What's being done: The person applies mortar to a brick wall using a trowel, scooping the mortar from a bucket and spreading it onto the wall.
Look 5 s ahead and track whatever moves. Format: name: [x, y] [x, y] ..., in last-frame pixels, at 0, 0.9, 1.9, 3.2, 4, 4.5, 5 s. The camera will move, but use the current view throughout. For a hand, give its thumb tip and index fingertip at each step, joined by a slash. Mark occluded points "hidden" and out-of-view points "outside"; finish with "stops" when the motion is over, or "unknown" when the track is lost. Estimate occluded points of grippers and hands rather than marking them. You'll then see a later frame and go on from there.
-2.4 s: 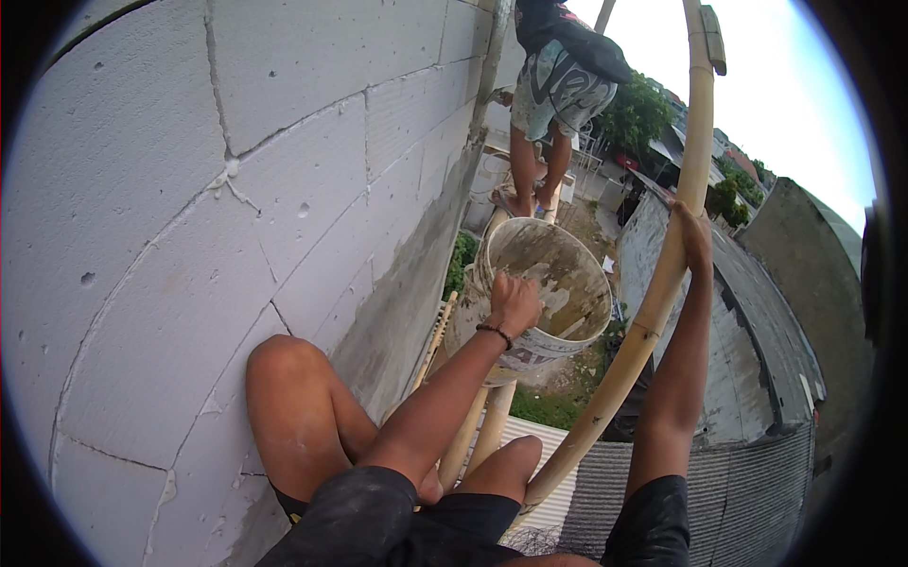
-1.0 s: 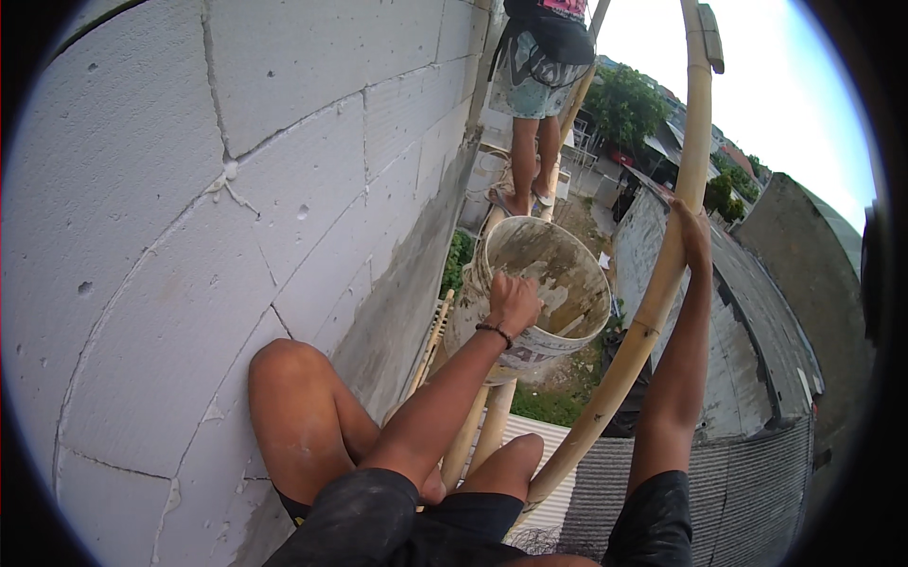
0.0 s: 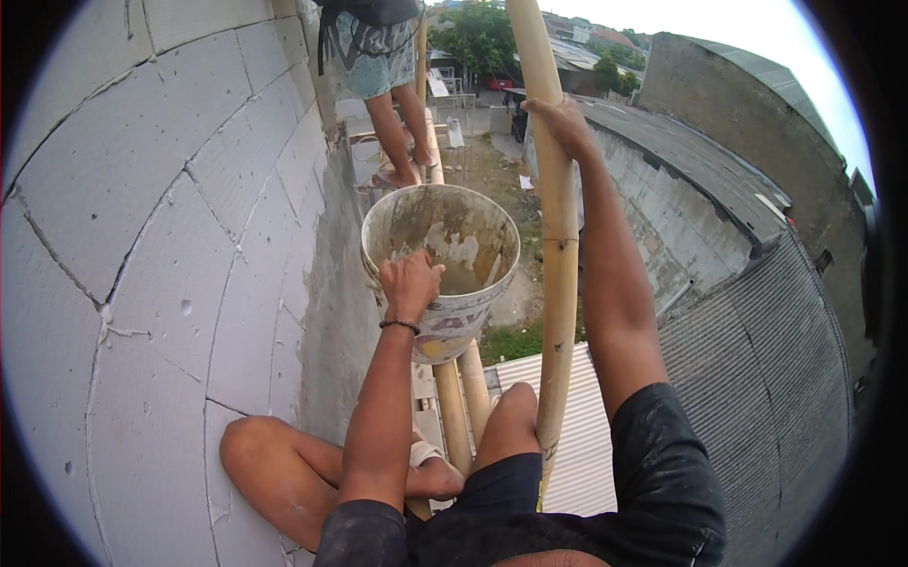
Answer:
left hand: [443, 268]/[427, 268] [447, 266]/[430, 264] [448, 265]/[432, 268] [446, 267]/[431, 268] [449, 268]/[433, 270] [443, 250]/[433, 258] [419, 325]/[416, 273]

